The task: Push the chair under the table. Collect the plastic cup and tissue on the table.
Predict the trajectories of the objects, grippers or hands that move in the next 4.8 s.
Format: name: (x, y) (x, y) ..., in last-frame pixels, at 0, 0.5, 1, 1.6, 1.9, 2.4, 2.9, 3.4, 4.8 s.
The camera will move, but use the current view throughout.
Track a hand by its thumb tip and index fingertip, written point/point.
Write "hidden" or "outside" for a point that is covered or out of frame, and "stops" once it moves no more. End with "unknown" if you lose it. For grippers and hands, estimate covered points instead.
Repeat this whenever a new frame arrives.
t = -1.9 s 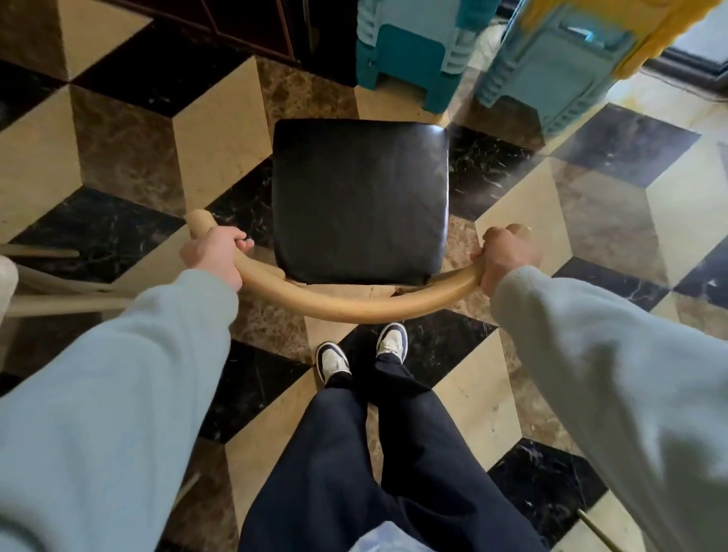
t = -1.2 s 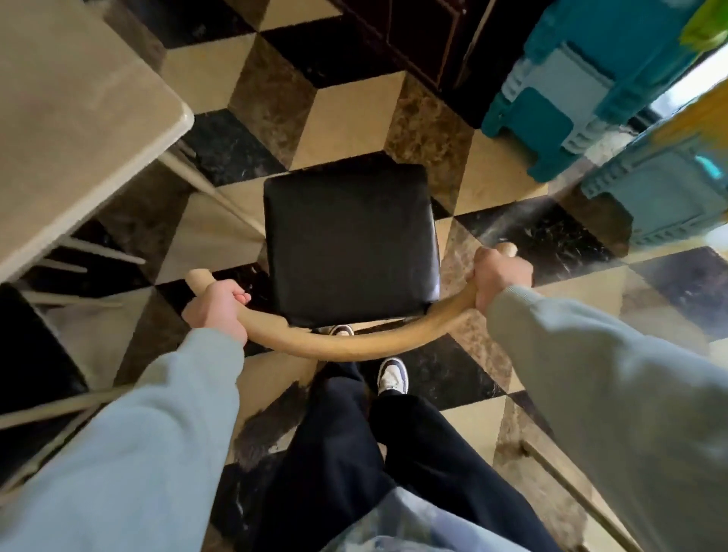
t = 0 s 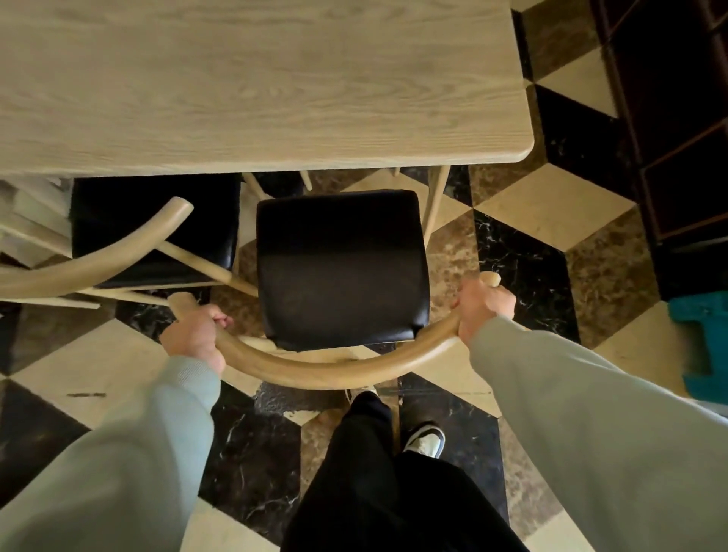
wooden chair with black seat: (342, 277) (339, 227) (341, 206) (343, 204) (340, 208) (340, 207) (345, 211) (357, 223) hidden
left hand: (224, 314)/(224, 314) (233, 250)/(234, 250) (245, 219)/(245, 217) (251, 219)/(250, 214) (244, 226)/(243, 223) (240, 221)/(240, 221) (241, 216)/(226, 232) (254, 255)/(249, 258) unknown
right hand: (469, 284)/(467, 285) (461, 235)/(464, 237) (463, 206)/(464, 207) (466, 201)/(464, 202) (461, 208)/(458, 210) (455, 206)/(454, 208) (453, 213)/(463, 222) (434, 251)/(436, 259) unknown

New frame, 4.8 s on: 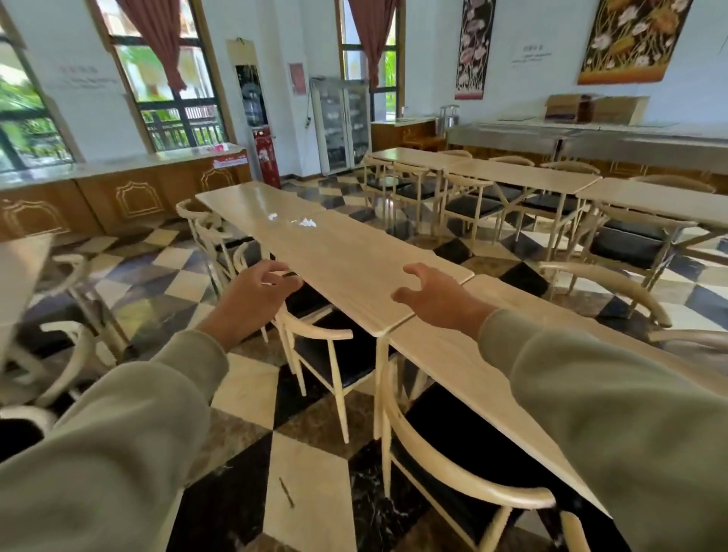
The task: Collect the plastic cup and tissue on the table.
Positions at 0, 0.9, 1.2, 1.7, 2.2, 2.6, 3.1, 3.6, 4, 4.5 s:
left hand: (304, 274)/(292, 270) (184, 202)/(167, 201) (117, 170)/(107, 170) (139, 164)/(134, 164) (155, 157)/(152, 156) (168, 154)/(168, 155) (207, 168)/(206, 169) (223, 166)/(228, 171) (235, 175)/(238, 178) (248, 185)/(249, 183)
right hand: (392, 291)/(403, 267) (230, 217)/(240, 205) (168, 190)/(175, 184) (166, 180)/(172, 179) (175, 164)/(184, 159) (188, 164)/(199, 161) (220, 178)/(231, 175) (236, 181)/(247, 181) (240, 186)/(251, 185) (253, 198)/(265, 194)

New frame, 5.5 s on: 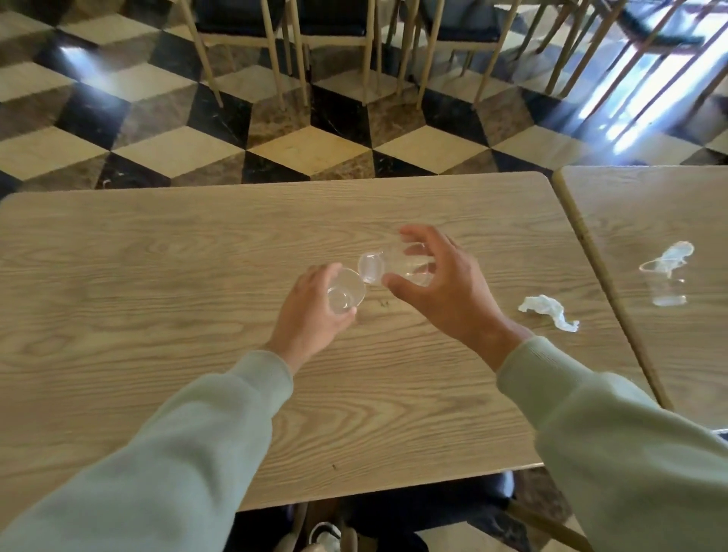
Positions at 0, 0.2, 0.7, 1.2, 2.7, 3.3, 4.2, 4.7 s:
clear plastic cup: (344, 293) (369, 297) (434, 316) (573, 308) (586, 309) (500, 306) (493, 324) (519, 313)
clear plastic cup: (395, 265) (398, 287) (444, 316) (586, 306) (595, 308) (509, 305) (500, 322) (526, 311)
clear plastic cup: (663, 281) (663, 281) (663, 281) (663, 281) (640, 285) (521, 301) (507, 321) (533, 309)
crumpled white tissue: (548, 310) (548, 310) (548, 310) (548, 310) (548, 310) (548, 310) (527, 318) (536, 312)
left hand: (354, 309)/(339, 267) (381, 319)/(372, 271) (463, 351)/(451, 291) (627, 335)/(593, 295) (635, 331)/(602, 292) (543, 322)/(516, 285) (527, 342)/(502, 305) (553, 329)/(532, 291)
right hand: (384, 277)/(398, 230) (377, 300)/(394, 247) (437, 334)/(454, 278) (657, 280)/(656, 267) (630, 309)/(640, 275) (525, 299)/(519, 268) (550, 318)/(541, 312) (565, 307)/(548, 300)

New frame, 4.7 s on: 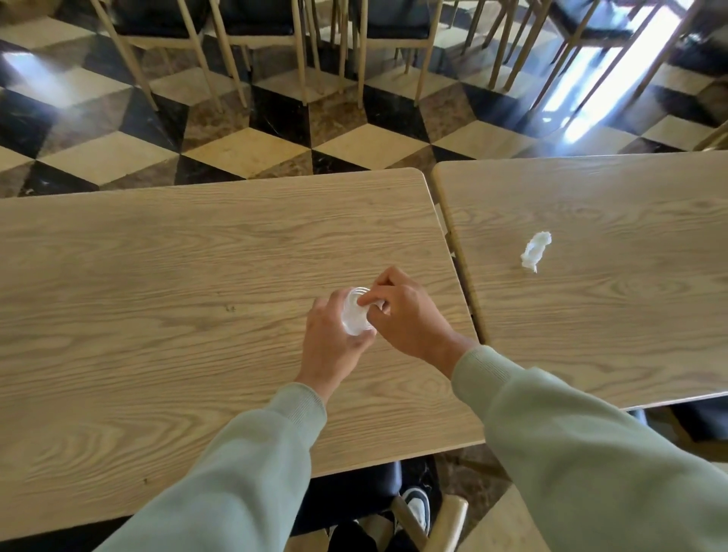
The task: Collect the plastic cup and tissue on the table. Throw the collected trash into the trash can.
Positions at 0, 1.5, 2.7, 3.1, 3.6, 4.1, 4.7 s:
clear plastic cup: (358, 313) (493, 268) outside outside outside hidden outside
clear plastic cup: (359, 312) (494, 267) outside outside outside hidden outside
clear plastic cup: (361, 310) (491, 267) outside outside outside hidden outside
crumpled white tissue: (359, 313) (488, 268) outside outside outside hidden outside
crumpled white tissue: (536, 250) (520, 249) outside outside outside hidden outside
left hand: (374, 329)/(358, 291) (507, 282)/(485, 250) outside outside unknown
right hand: (376, 306)/(361, 301) (517, 252)/(520, 243) outside outside outside unknown

